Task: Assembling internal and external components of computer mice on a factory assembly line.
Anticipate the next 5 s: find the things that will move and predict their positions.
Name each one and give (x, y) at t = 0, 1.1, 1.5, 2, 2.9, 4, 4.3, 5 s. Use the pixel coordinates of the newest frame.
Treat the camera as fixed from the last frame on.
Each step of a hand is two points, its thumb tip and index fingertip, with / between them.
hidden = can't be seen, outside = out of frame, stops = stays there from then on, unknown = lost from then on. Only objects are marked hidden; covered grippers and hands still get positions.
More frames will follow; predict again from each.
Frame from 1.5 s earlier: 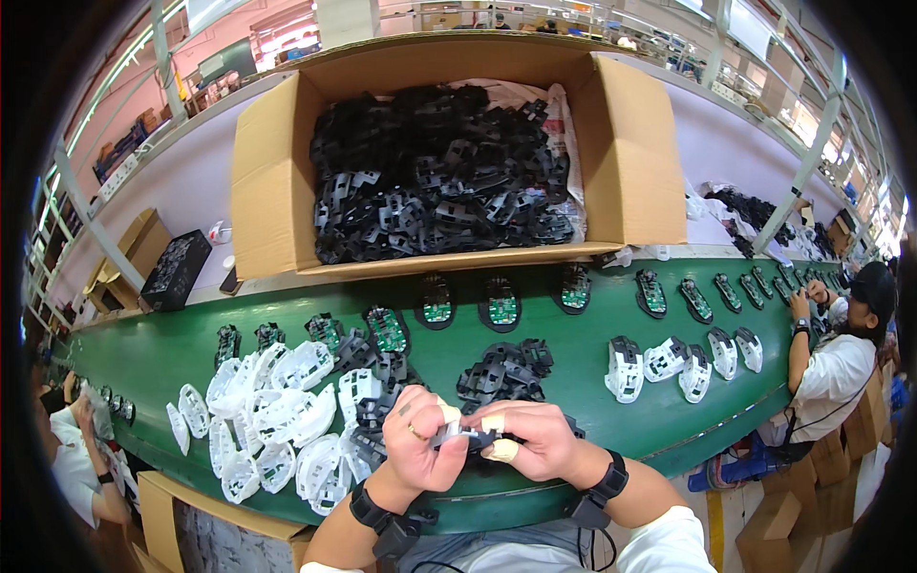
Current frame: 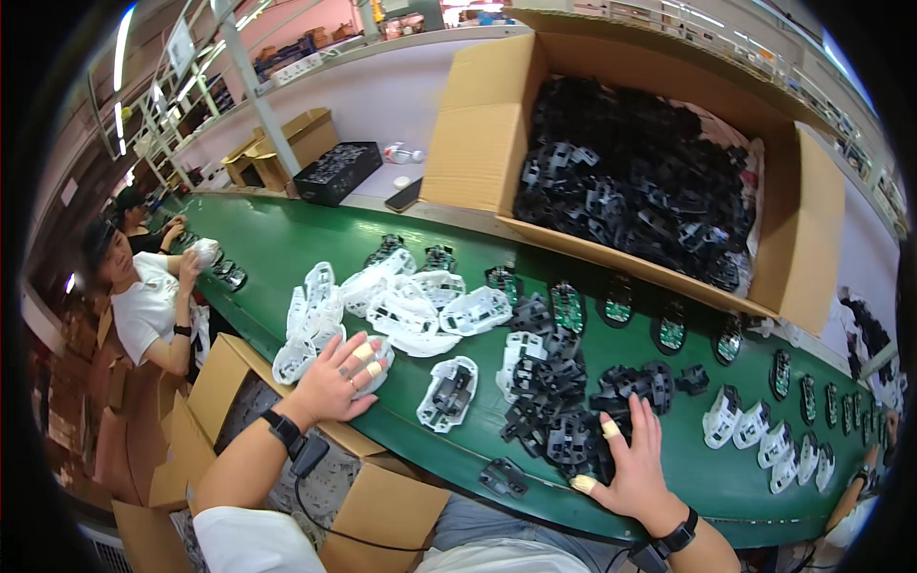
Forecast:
pile of white mouse shells: (380, 315) (345, 301) (310, 293) stops
pile of black plastic inserts: (573, 408) (575, 406) (576, 405) (568, 402) (558, 396) (466, 360) stops
white mouse shell: (447, 395) (447, 395) (447, 395) (447, 395) (447, 395) (392, 325) (367, 309) (621, 421)
black plastic insert: hidden hidden hidden hidden hidden (592, 378) (607, 402) (623, 410)
left hand: (371, 399)/(385, 364) (397, 370)/(402, 335) (345, 337)/(340, 308) (380, 341)/(368, 281) (500, 495)/(533, 442) (380, 362)/(397, 323) (359, 324)/(364, 298) (594, 438)/(595, 399)

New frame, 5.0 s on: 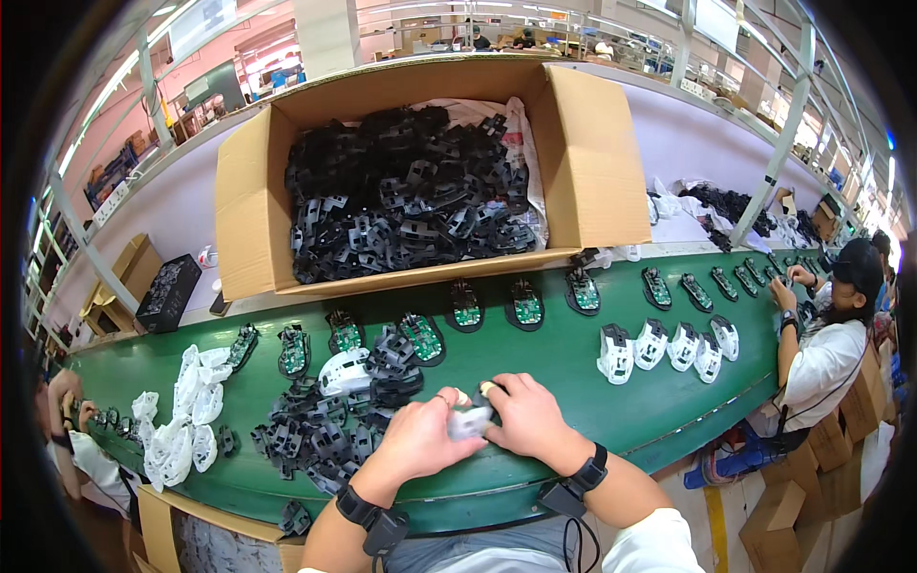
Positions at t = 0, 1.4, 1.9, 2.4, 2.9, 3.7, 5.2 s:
white mouse shell: (467, 421) (425, 434) (533, 412) stops
black plastic insert: (487, 405) (441, 438) (531, 386) stops
white mouse shell: (345, 371) (345, 371) (354, 364) (336, 348) (397, 385) (402, 403) (392, 441)
black plastic insert: hidden hidden hidden (418, 377) (485, 382) (466, 402) (423, 446)
left hand: (476, 442)/(458, 408) (443, 448)/(433, 434) (357, 365)/(343, 339) (353, 370)/(317, 345) (414, 403)/(382, 378) (407, 405)/(389, 386) (403, 444)/(393, 423)
right hand: (487, 427)/(484, 390) (459, 445)/(445, 418) (531, 363)/(529, 347) (419, 397)/(412, 378) (467, 388)/(472, 376) (453, 425)/(455, 389) (420, 450)/(412, 428)

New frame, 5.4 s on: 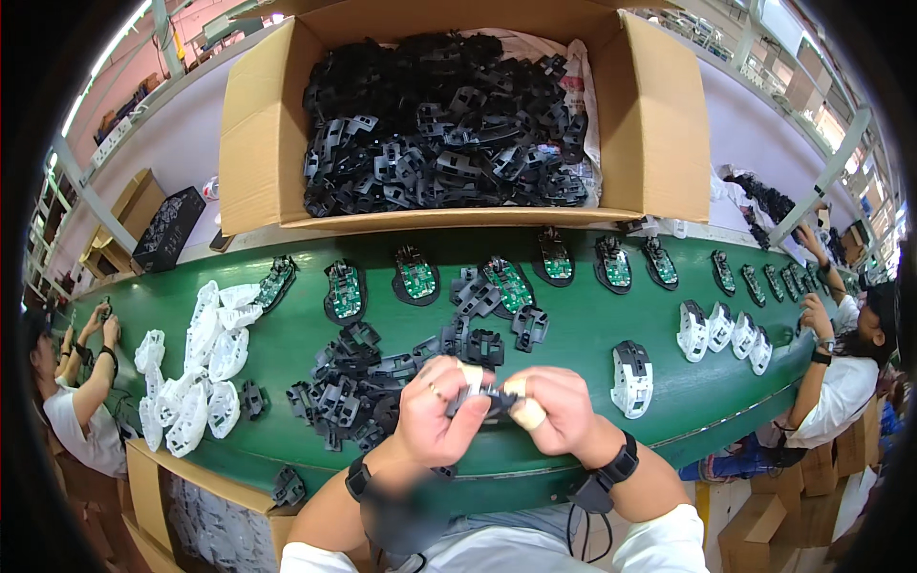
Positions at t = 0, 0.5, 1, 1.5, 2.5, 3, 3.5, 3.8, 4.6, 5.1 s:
pile of black plastic inserts: (361, 390) (361, 390) (375, 405) (353, 387) stops
white mouse shell: (470, 393) (539, 388) (583, 374) stops
black plastic insert: (497, 400) (561, 369) (594, 348) stops
white mouse shell: hidden hidden (228, 354) (235, 344) (251, 296) (460, 349) (441, 362) (427, 355) (417, 374) (417, 380)
black plastic insert: hidden hidden hidden hidden (496, 375) (519, 356) (486, 367) (473, 368) (454, 377) (458, 382)
left hand: (492, 408)/(484, 371) (432, 358)/(443, 332) (327, 467)/(316, 412) (271, 365)/(258, 349) (264, 314)/(252, 295) (422, 364)/(412, 311) (449, 387)/(436, 333) (432, 385)/(412, 343) (434, 405)/(432, 356) (427, 405)/(426, 351)
right hand: (517, 406)/(510, 395) (535, 373)/(535, 356) (430, 468)/(424, 451) (539, 349)/(545, 310) (497, 404)/(514, 354) (476, 378)/(494, 329) (461, 410)/(501, 345) (453, 409)/(489, 345) (433, 423)/(462, 341) (431, 423)/(457, 343)

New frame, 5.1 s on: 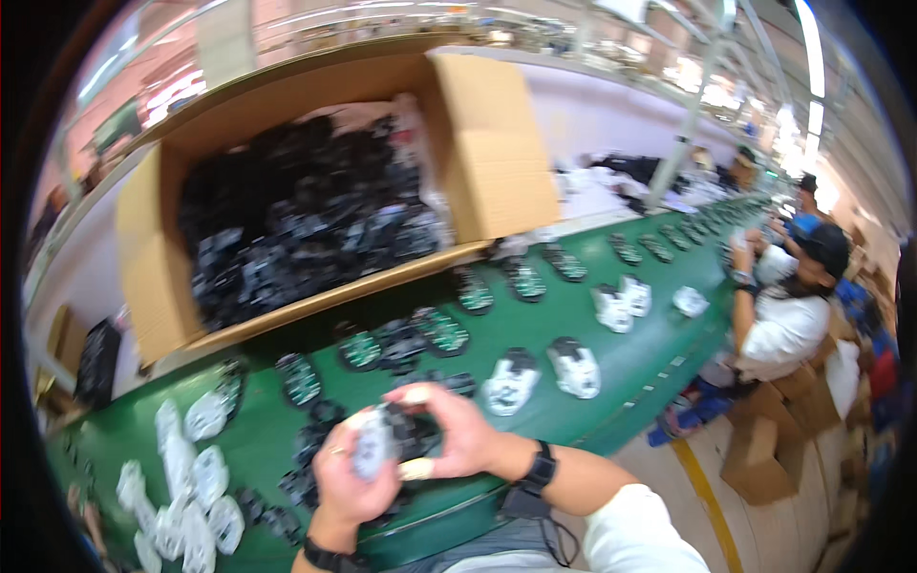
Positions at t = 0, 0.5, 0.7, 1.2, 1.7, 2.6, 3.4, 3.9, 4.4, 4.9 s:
pile of black plastic inserts: (312, 458) (312, 458) (312, 458) (312, 458) (312, 458) (341, 466) (278, 475) (233, 485) stops
white mouse shell: (372, 441) (366, 444) (362, 446) (373, 467) (359, 451) (483, 366) (617, 361) stops
black plastic insert: (407, 430) (392, 440) (384, 441) (397, 455) (379, 450) (495, 340) (615, 341) stops
white mouse shell: hidden hidden hidden hidden hidden (205, 420) (205, 420) (215, 397) (339, 455) (296, 444)
black plastic insert: hidden hidden hidden hidden hidden hidden hidden hidden (403, 400) (429, 420)
left hand: (390, 462)/(370, 416) (366, 451)/(353, 423) (364, 456)/(354, 424) (390, 488)/(372, 451) (368, 460)/(356, 434) (429, 509)/(416, 458) (320, 507)/(308, 465) (222, 418)/(204, 388) (351, 472)/(313, 405) (312, 450)/(278, 416)
right hand: (400, 476)/(394, 400) (380, 476)/(370, 397) (377, 473)/(366, 394) (388, 498)/(362, 452) (375, 474)/(365, 405) (508, 326)/(484, 328) (428, 440)/(396, 421) (414, 406)/(403, 399) (411, 432)/(401, 397) (444, 444)/(422, 402)

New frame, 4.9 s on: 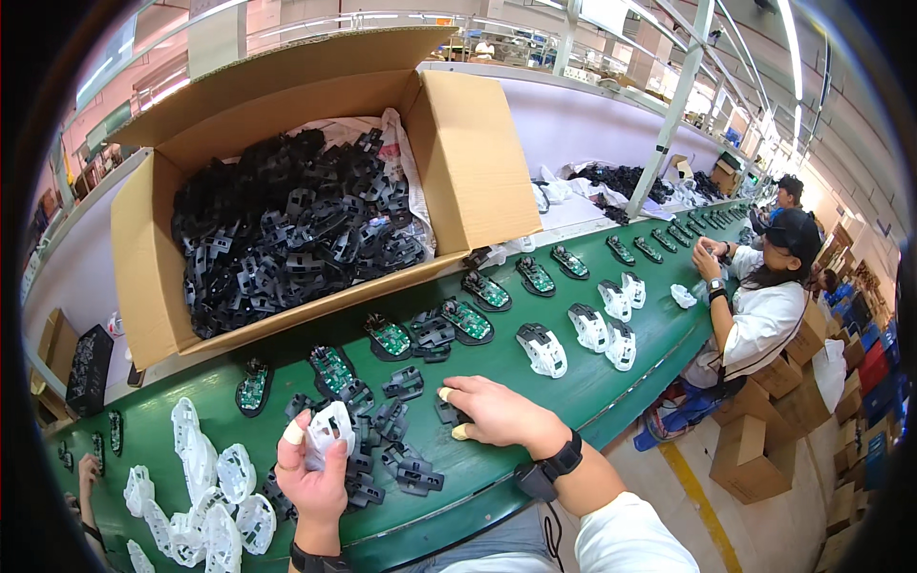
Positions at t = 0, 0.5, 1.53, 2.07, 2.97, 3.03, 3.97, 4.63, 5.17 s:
white mouse shell: (330, 433) (370, 451) (399, 448) (497, 394) stops
black plastic insert: (449, 411) (404, 450) (423, 455) (481, 373) stops
white mouse shell: hidden (229, 472) (229, 472) (254, 458) (300, 431) (306, 435) (315, 452) (324, 462) (331, 487)
black plastic insert: hidden hidden hidden hidden (425, 417) (426, 415) (423, 411) (334, 466) (354, 477)
left hand: (337, 444)/(301, 411) (386, 459)/(362, 432) (386, 457)/(386, 453) (289, 436)/(267, 424) (325, 433)/(301, 399) (331, 439)/(308, 406) (339, 461)/(320, 425) (352, 472)/(327, 438) (352, 506)/(328, 465)
right hand: (461, 437)/(438, 396) (408, 470)/(396, 420) (413, 467)/(401, 448) (478, 360)/(473, 340) (436, 434)/(425, 397) (440, 433)/(428, 394) (438, 428)/(439, 394) (363, 486)/(353, 423) (354, 513)/(331, 462)

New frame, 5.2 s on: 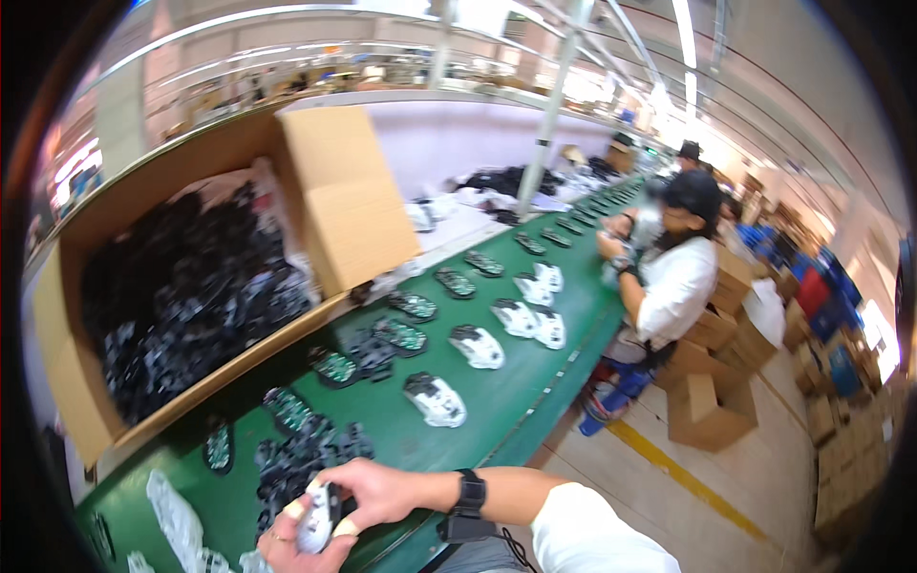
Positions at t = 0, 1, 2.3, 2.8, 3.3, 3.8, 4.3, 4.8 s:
pile of white mouse shells: (179, 533) (179, 533) (179, 533) (179, 533) (179, 533) (240, 547) (171, 551) (166, 566)
pile of black plastic inserts: (304, 466) (304, 466) (304, 466) (304, 466) (304, 466) (384, 442) (323, 490) (323, 490)
white mouse shell: (315, 520) (343, 439) hidden hidden hidden (462, 365) stops
black plastic insert: (334, 504) (350, 415) hidden hidden hidden (456, 343) (456, 343) hidden
left hand: (340, 535)/(306, 501) (287, 500)/(251, 467) (126, 434)/(106, 424) unknown
right hand: (343, 542)/(308, 500) (350, 401)/(342, 408) (500, 338)/(501, 335) (478, 340)/(483, 331) (467, 445)/(455, 392) (448, 492)/(409, 435) (352, 449)/(329, 418) (436, 329)/(432, 308)

